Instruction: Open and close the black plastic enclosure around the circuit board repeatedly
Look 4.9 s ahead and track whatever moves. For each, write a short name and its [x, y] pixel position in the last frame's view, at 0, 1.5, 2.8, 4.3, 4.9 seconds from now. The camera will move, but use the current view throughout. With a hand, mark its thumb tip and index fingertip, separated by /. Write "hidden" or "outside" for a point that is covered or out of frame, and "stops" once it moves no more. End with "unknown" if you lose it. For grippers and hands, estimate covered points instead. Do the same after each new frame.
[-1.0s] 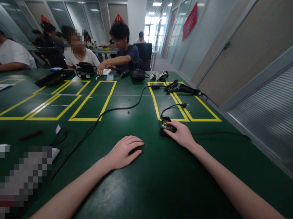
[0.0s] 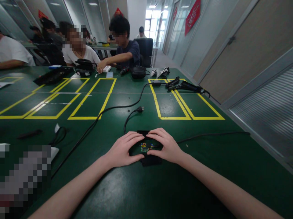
black plastic enclosure base: [151, 161] [151, 161] [151, 161] [146, 156] [145, 148]
left hand: [144, 156]/[146, 139] [139, 144]/[138, 137] [138, 147]/[137, 132] [133, 152]/[131, 155] [134, 144]/[135, 145]
right hand: [146, 153]/[144, 138] [149, 148]/[146, 139] [154, 143]/[150, 135] [158, 152]/[158, 153] [155, 142]/[155, 145]

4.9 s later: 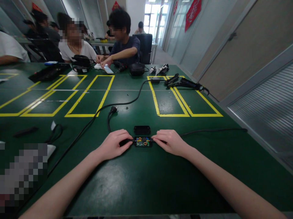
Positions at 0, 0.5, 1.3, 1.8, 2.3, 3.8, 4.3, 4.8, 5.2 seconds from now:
black plastic enclosure cover: [142, 130] [142, 130] [142, 132] [143, 134] [144, 134] [144, 141] stops
left hand: [132, 141]/[133, 142] [133, 140]/[131, 144] [134, 139]/[137, 135] [132, 138]/[139, 130] [131, 135]/[137, 132] [139, 148]/[141, 140] [139, 145]/[140, 141] [143, 146]/[142, 139] [143, 148]/[143, 138]
right hand: [153, 139]/[153, 142] [152, 137]/[153, 143] [151, 137]/[146, 129] [151, 136]/[150, 131] [150, 137]/[148, 132] [146, 148]/[140, 138] [145, 148]/[142, 139] stops

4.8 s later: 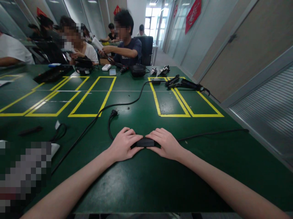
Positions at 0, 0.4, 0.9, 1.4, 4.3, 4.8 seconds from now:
green circuit board with black power cord: hidden hidden hidden hidden [206, 111] [200, 113]
left hand: [144, 146]/[143, 139] [145, 148]/[144, 138] [146, 145]/[139, 146] [145, 148]/[138, 144] [138, 146]/[143, 142] [138, 146]/[142, 143]
right hand: [146, 146]/[145, 139] [146, 148]/[144, 140] [151, 146]/[144, 141] [147, 147]/[145, 141] [202, 111]/[214, 104] [190, 113]/[194, 113]

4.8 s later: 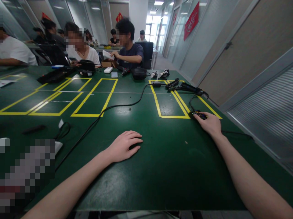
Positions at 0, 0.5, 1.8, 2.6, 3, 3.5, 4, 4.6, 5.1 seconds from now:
green circuit board with black power cord: [200, 116] [160, 133] [146, 150] [146, 146] [147, 148] [145, 147] [144, 143] [143, 140] [145, 148]
black plastic enclosure base: hidden [140, 147] [148, 151] stops
left hand: [140, 146]/[143, 143] [144, 154]/[148, 144] [137, 147]/[140, 145] [140, 152]/[147, 137] [139, 148]/[145, 141] [138, 145]/[141, 142] [137, 140]/[141, 137] [137, 137]/[140, 135] [138, 148]/[141, 147]
right hand: [190, 115]/[193, 115] [158, 137]/[154, 131] [146, 154]/[140, 146] [145, 149]/[141, 141] [144, 155]/[141, 145] [147, 152]/[142, 144] [146, 147]/[143, 138] [150, 137]/[147, 133] [153, 147]/[150, 147]

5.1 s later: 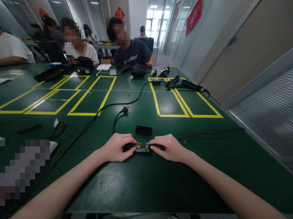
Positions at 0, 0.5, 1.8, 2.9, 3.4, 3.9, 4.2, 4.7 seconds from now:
black plastic enclosure cover: [144, 131] [144, 131] [144, 131] [144, 131] [144, 131] [144, 131] [142, 137] [142, 142]
left hand: [135, 148]/[138, 146] [138, 154]/[132, 152] [135, 144]/[134, 147] [135, 145]/[137, 146] [136, 149]/[135, 150] [142, 153]/[141, 129] [141, 152]/[142, 129] [139, 151]/[143, 136]
right hand: [151, 147]/[148, 147] [152, 149]/[150, 150] [149, 142]/[150, 147] [152, 147]/[153, 147] [154, 148]/[155, 150] [153, 134]/[149, 129] [151, 139]/[149, 134] [151, 144]/[152, 141]

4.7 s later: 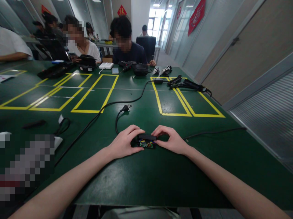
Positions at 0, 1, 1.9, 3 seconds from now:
black plastic enclosure base: [146, 147] [144, 145] [146, 142] [142, 141]
left hand: [141, 149]/[145, 133] [142, 148]/[146, 138] [143, 143]/[143, 138] [147, 141]/[140, 142]
right hand: [154, 141]/[154, 139] [151, 148]/[150, 143] [149, 144]/[146, 138] [152, 144]/[143, 139]

